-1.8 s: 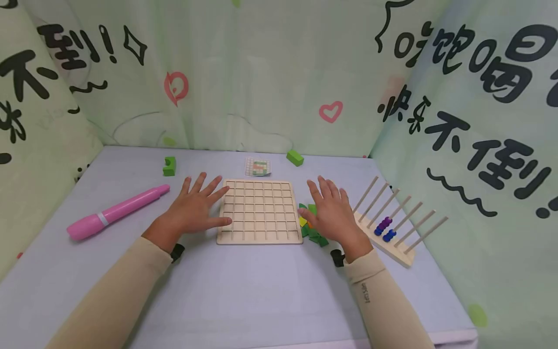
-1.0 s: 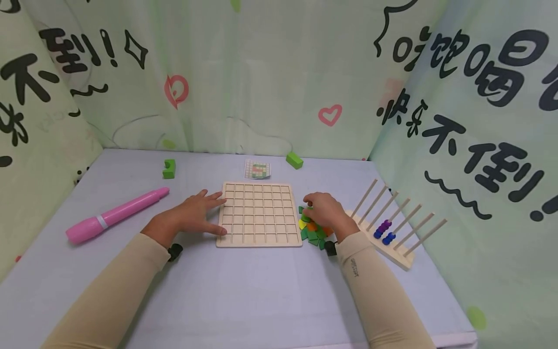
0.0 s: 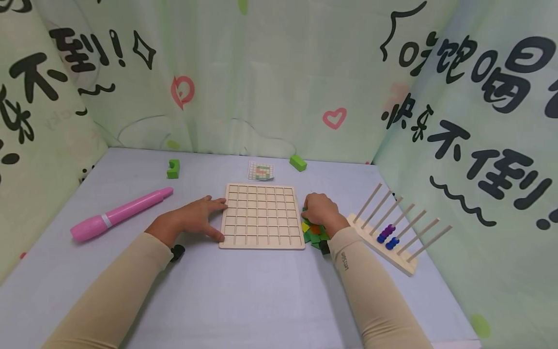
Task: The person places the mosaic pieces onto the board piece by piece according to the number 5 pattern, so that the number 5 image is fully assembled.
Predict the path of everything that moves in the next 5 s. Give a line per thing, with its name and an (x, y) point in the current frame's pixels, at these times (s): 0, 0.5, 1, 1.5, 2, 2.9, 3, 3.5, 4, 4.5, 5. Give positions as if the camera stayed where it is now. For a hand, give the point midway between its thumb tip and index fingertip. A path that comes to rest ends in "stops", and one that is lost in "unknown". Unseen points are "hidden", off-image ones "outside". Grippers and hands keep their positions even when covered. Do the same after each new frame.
dark green mosaic tile: (304, 209) (304, 208) (300, 198) (287, 196) (265, 196) (252, 197) stops
right hand: (311, 211) (310, 209) (304, 198) (291, 196) (273, 194) (260, 192) (260, 192) (259, 194) (264, 193) (301, 199) (323, 218)

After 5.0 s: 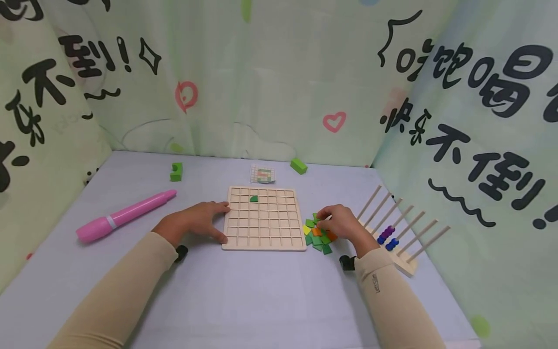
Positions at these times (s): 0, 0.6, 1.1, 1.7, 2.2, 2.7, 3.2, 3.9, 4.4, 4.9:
orange mosaic tile: (317, 232) (317, 231) (318, 231) (309, 223) (284, 214) (262, 205) (255, 204) stops
right hand: (323, 219) (322, 229) (324, 231) (315, 221) (291, 213) (269, 205) (263, 202) (262, 204) (265, 203) (287, 207)

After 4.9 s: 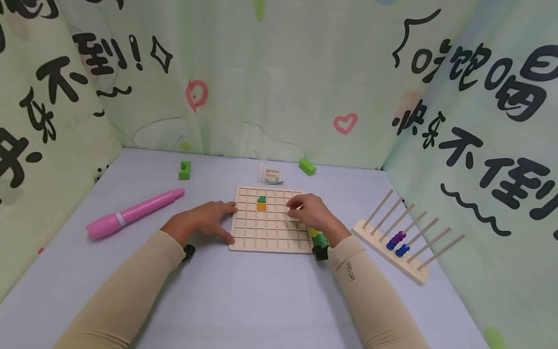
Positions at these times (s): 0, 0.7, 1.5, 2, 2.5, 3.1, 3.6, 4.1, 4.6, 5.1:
orange mosaic tile: hidden hidden (337, 230) (337, 230) (329, 225) (292, 212) (270, 211) (263, 213) stops
right hand: (295, 209) (337, 224) (342, 229) (343, 229) (333, 223) (300, 211) (277, 210) (272, 212) stops

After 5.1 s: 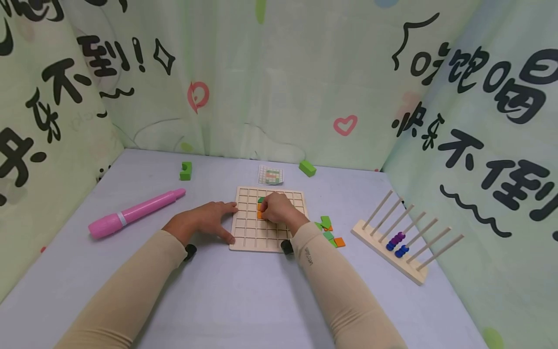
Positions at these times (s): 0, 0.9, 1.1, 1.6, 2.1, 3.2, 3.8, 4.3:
orange mosaic tile: (340, 242) (340, 242) (340, 242) (341, 241) (342, 240) (311, 225) (280, 214) (273, 213)
right hand: (270, 214) (309, 217) (325, 221) (342, 236) (346, 241) (317, 223) (287, 213) (280, 212)

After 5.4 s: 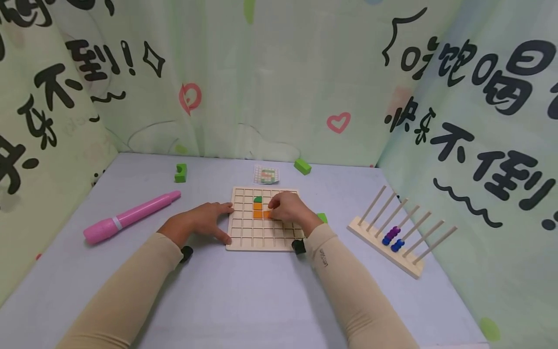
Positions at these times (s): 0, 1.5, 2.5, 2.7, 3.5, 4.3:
orange mosaic tile: (325, 225) (325, 225) (323, 222) (319, 220) (286, 216) (276, 215)
right hand: (278, 211) (332, 220) (330, 221) (326, 219) (294, 214) (286, 213)

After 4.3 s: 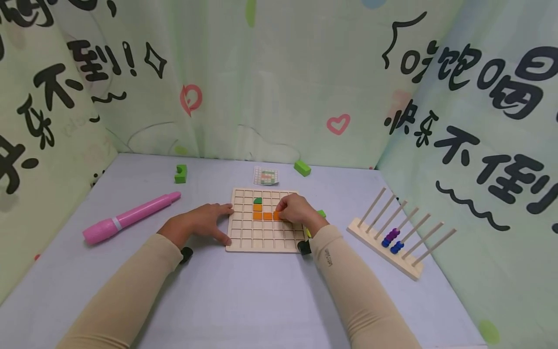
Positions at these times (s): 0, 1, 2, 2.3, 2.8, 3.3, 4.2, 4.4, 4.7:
light green mosaic tile: (322, 213) hidden (321, 214) (321, 214) (321, 215) (309, 211) (269, 200) stops
right hand: (286, 214) (298, 206) (326, 212) (327, 214) (328, 215) (317, 209) (277, 197) stops

